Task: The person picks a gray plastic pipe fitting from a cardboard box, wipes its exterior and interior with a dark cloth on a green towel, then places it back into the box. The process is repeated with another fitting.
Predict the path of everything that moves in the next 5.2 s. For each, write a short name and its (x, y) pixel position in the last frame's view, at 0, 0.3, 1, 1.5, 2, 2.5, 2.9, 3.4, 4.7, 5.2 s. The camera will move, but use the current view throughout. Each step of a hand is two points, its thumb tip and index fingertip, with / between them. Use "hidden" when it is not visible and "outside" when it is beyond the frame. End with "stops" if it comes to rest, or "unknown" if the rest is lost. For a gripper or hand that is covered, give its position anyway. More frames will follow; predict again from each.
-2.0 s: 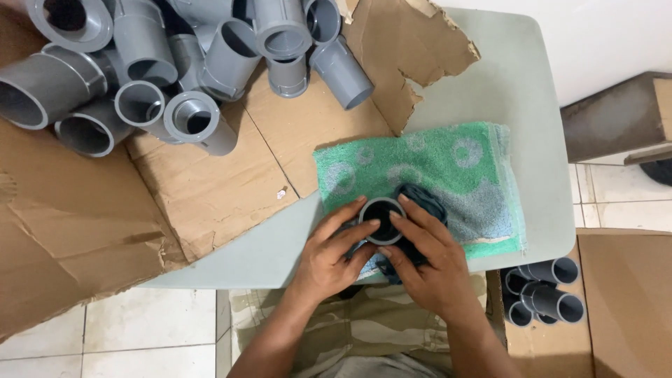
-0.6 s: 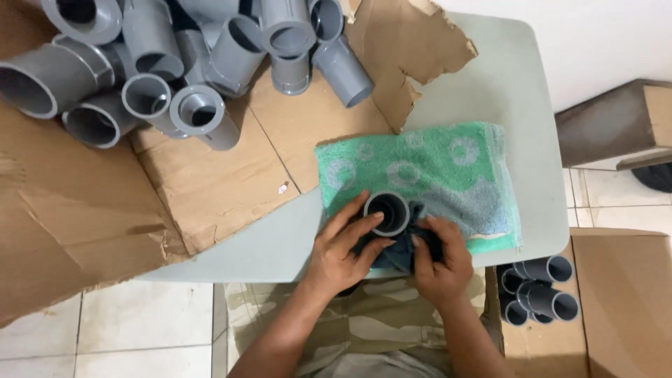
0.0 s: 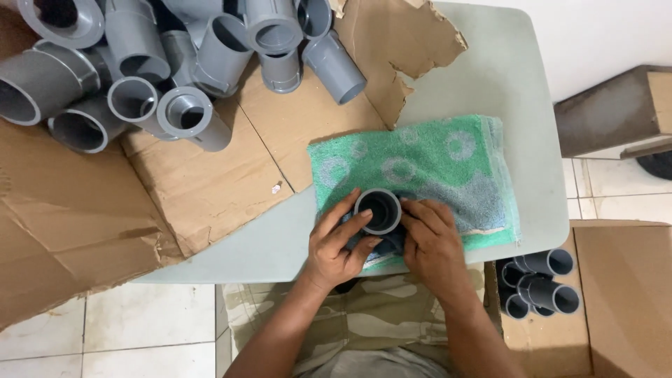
gray plastic pipe fitting: (377, 213) (381, 213) (378, 229) (480, 240) (652, 321) outside outside (669, 374) (525, 311) (524, 307)
dark blue cloth: (397, 237) (410, 225) (418, 214) stops
left hand: (378, 236)/(371, 212) (379, 234)/(344, 196) (375, 244)/(376, 236) (466, 256)/(483, 246) (611, 337)/(655, 328) (640, 368)/outside (658, 377)/outside (655, 372)/(660, 371) (511, 325)/(522, 315) (511, 326)/(518, 313)
right hand: (410, 216)/(395, 212) (414, 231)/(407, 199) (375, 252)/(372, 228) (469, 265)/(470, 243) (634, 350)/(646, 336) outside outside outside (508, 322)/(539, 307) (511, 319)/(541, 307)

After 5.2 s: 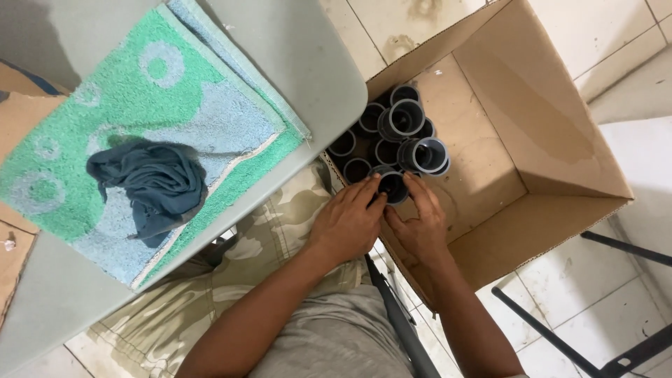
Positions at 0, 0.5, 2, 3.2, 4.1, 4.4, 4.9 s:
gray plastic pipe fitting: (391, 186) (390, 182) (389, 182) (381, 201) (401, 207) hidden hidden
gray plastic pipe fitting: (424, 155) (424, 155) (424, 155) (424, 155) (426, 155) (424, 157) (421, 181)
left hand: (380, 214)/(386, 195) (380, 215)/(385, 193) (381, 209)/(388, 191) (372, 214)/(377, 199) (406, 183)/(424, 162) (410, 180)/(429, 159) (411, 205)/(422, 187)
right hand: (389, 202)/(406, 176) (389, 202)/(405, 176) (388, 201)/(397, 172) (382, 221)/(390, 187) (428, 177)/(447, 153) (427, 170)/(446, 136) (423, 196)/(442, 162)

